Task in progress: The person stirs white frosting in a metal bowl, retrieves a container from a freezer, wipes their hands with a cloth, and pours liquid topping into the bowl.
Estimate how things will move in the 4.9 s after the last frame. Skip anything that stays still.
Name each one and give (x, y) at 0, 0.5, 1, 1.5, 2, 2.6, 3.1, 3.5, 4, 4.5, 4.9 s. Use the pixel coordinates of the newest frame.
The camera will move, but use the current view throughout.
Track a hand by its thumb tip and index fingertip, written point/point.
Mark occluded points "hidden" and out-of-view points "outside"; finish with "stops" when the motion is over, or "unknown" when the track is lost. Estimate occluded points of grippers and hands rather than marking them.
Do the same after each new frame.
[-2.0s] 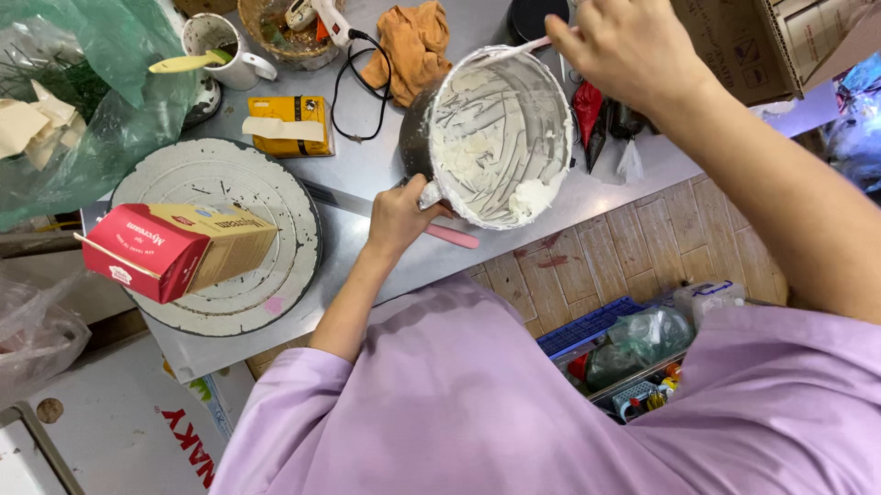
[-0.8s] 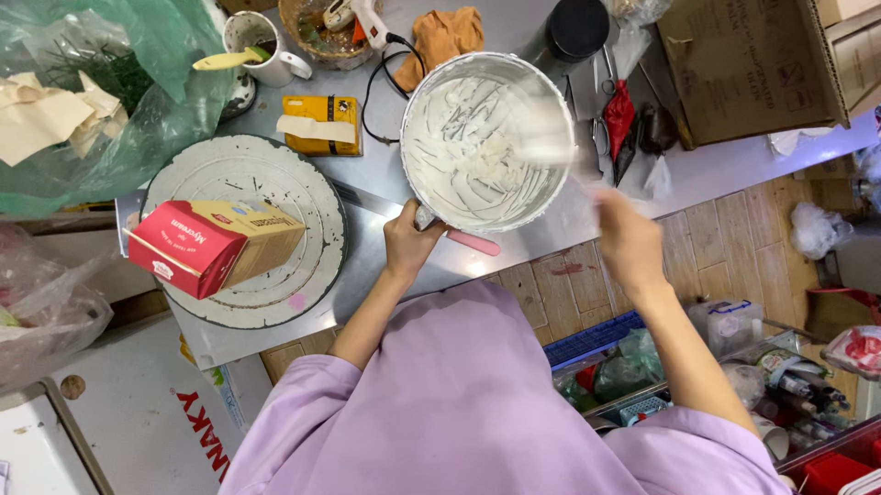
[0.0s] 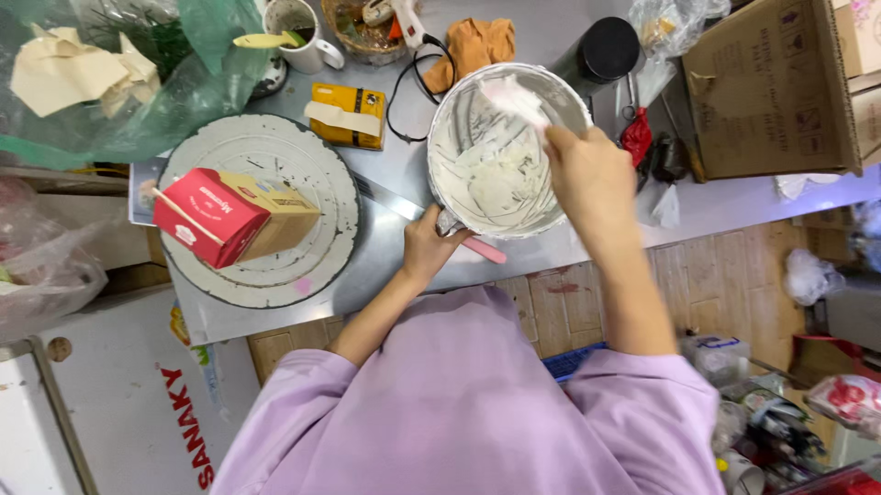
metal mixing bowl with handle: (508, 151) (521, 153) (509, 152) (515, 158) (518, 162) (528, 169) (531, 174) (539, 172) (556, 167) stops
pink spatula: (534, 117) (506, 165) (518, 149) (484, 168) (509, 172) (506, 183) (530, 174) (531, 159) (545, 177) (572, 172) (588, 147)
left hand: (471, 228)/(446, 217) (508, 287)/(510, 249) (464, 249)/(416, 160) (444, 219)/(426, 146) (432, 242)/(416, 176) (433, 250)/(426, 185) (430, 241)/(426, 175) (438, 229)/(441, 164) (445, 214)/(445, 157) (463, 108)/(469, 82) (467, 122)/(474, 89)
right hand: (541, 157)/(542, 147) (513, 174)/(515, 166) (534, 169)/(536, 157) (513, 167)/(503, 158) (539, 188)/(540, 171) (520, 179)/(521, 175) (546, 193)/(546, 178) (541, 186)/(539, 168) (567, 186)/(564, 169) (592, 201)/(603, 181) (610, 177)/(620, 153)

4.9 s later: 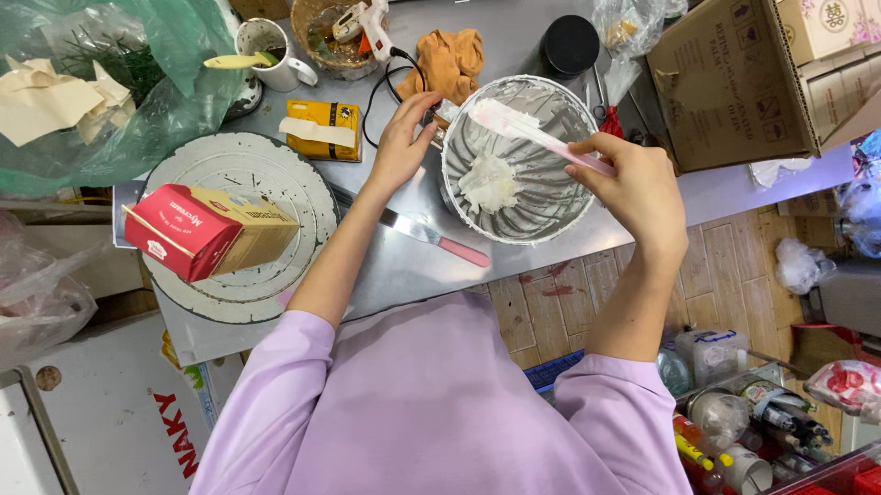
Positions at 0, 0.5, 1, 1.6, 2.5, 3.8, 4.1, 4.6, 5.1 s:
metal mixing bowl with handle: (519, 159) (521, 157) (520, 158) (501, 164) (501, 164) (497, 171) stops
pink spatula: (544, 140) (499, 162) (526, 170) (516, 155) (486, 169) (483, 178) (473, 169) (466, 176) (590, 156)
left hand: (433, 126)/(437, 94) (433, 132)/(432, 99) (433, 212)/(430, 182) (447, 228)/(439, 200) (445, 226)/(438, 206) (432, 227)/(427, 210) stops
right hand: (567, 168)/(575, 144) (514, 170)/(516, 158) (554, 190)/(558, 172) (544, 189)/(554, 160) (495, 180)/(505, 163) (495, 182)/(500, 165) (500, 189)/(508, 170) (485, 191)/(489, 171) (631, 185)/(632, 182)

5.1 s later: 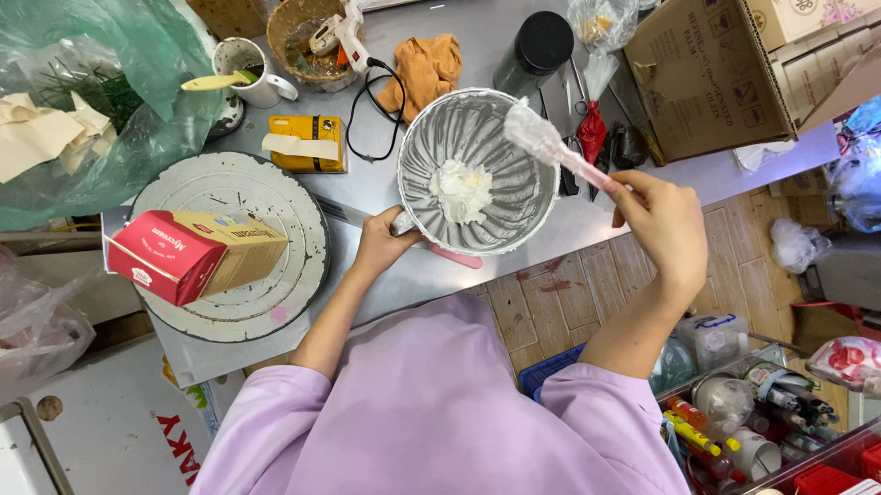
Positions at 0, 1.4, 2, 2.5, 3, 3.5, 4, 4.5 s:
pink spatula: (564, 155) (590, 196) (497, 241) (555, 239) (546, 205) (585, 136) (610, 160) (555, 172)
left hand: (423, 233)/(414, 220) (425, 232)/(414, 219) (474, 272)/(470, 253) (473, 267)/(469, 253) (473, 266)/(475, 258) stops
right hand: (606, 181)/(608, 178) (640, 218)/(641, 206) (528, 286)/(527, 274) (596, 297)/(577, 263) (576, 238)/(569, 239) (634, 154)/(644, 161) (603, 210)/(596, 204) (588, 188)/(591, 189)

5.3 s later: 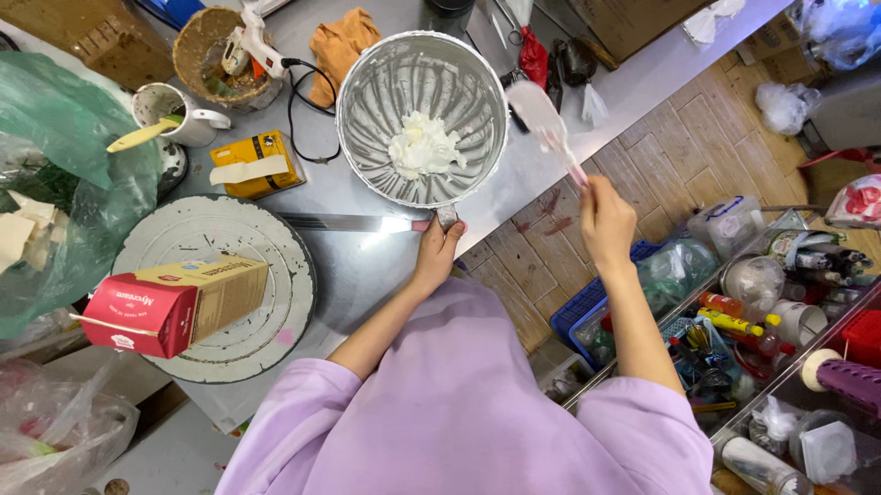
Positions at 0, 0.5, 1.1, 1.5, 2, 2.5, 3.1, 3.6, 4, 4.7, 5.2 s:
metal mixing bowl with handle: (423, 120) (419, 121) (428, 120) (420, 142) (429, 146) (429, 275) outside outside outside stops
pink spatula: (553, 138) (518, 122) (474, 99) (447, 121) (436, 171) (395, 344) outside outside outside stops
left hand: (461, 223)/(458, 219) (473, 222)/(469, 222) (457, 225)/(452, 213) (390, 221)/(349, 212) (433, 232)/(416, 220) (439, 392)/(409, 389) outside outside outside outside outside
right hand: (579, 189)/(579, 183) (542, 181)/(541, 167) (538, 132)/(536, 107) (487, 107)/(480, 98) (473, 147)/(465, 142) (409, 322)/(395, 308) outside outside outside outside outside

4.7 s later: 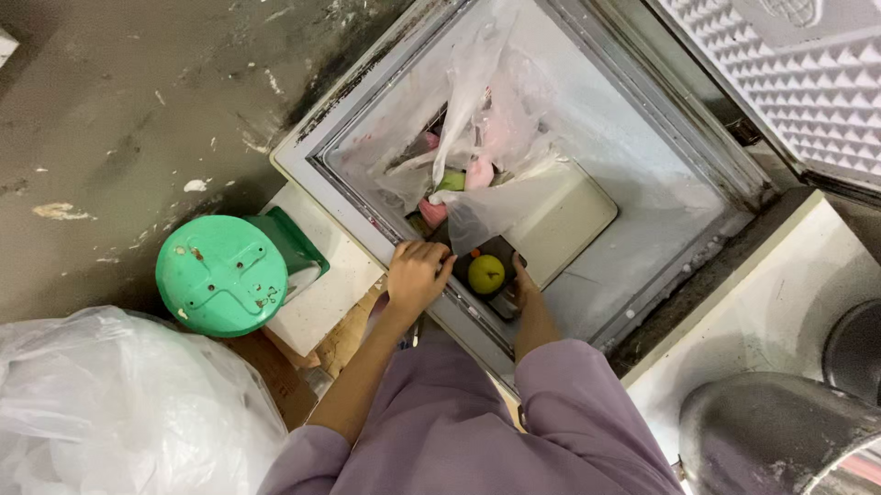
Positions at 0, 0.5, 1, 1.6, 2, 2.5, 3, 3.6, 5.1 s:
dark lidded container with orange dot: (491, 272) (485, 249) (480, 252) (648, 244) (746, 312) (802, 326) stops
yellow-green pear: (486, 274) (466, 260) (432, 215) (492, 244) (695, 473) (664, 442) (727, 412) (717, 398) (726, 402)
left hand: (454, 257)/(443, 256) (452, 258)/(443, 257) (435, 242)/(430, 194) (496, 259)/(498, 200) (670, 492)/(738, 447) (654, 480)/(683, 410) (704, 446)/(735, 396) (708, 429)/(716, 365) (453, 234)/(436, 203)
right hand: (516, 247)/(506, 270) (527, 236)/(503, 237) (545, 246)/(510, 246) (681, 338)/(651, 292) (736, 397)/(699, 361) (731, 451)/(734, 422) (565, 490)/(607, 462) outside/(628, 478) (551, 247)/(553, 254)

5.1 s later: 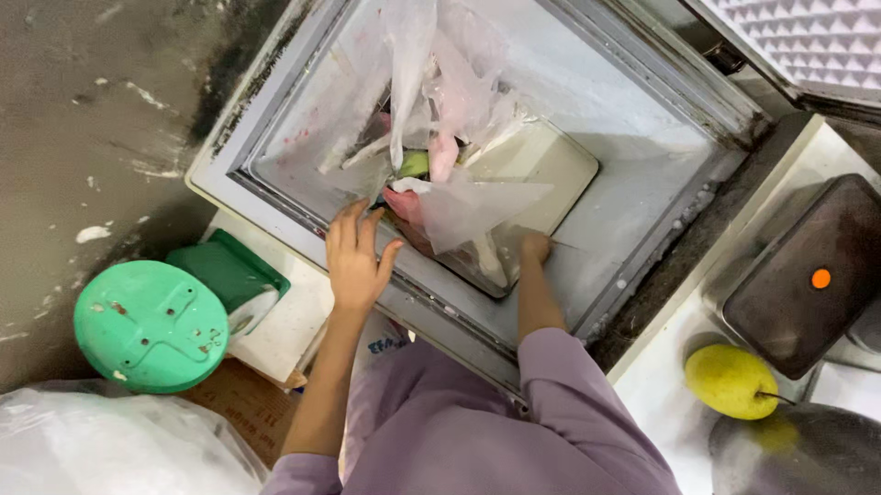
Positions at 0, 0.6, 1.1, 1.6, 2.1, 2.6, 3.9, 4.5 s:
cream tray holding piping bags: (496, 193) (488, 175) (431, 127) (417, 115) (427, 109) (427, 104) (440, 104) (451, 97)
yellow plastic bag: hidden hidden (442, 145) (442, 145) (431, 152) (446, 106) (463, 103) (463, 103)
left hand: (404, 241)/(378, 210) (396, 239)/(376, 219) (391, 238)/(373, 219) (404, 237)/(382, 218) (411, 231)/(382, 182) (413, 228)/(388, 182) (415, 234)/(396, 185) (429, 188)/(418, 179)
right hand: (529, 223)/(533, 230) (525, 205)/(522, 210) (427, 146)/(431, 143) (398, 133)/(415, 131) (453, 151)/(443, 166) (439, 115)/(465, 111) (494, 160)/(497, 155) (471, 209)/(479, 218)

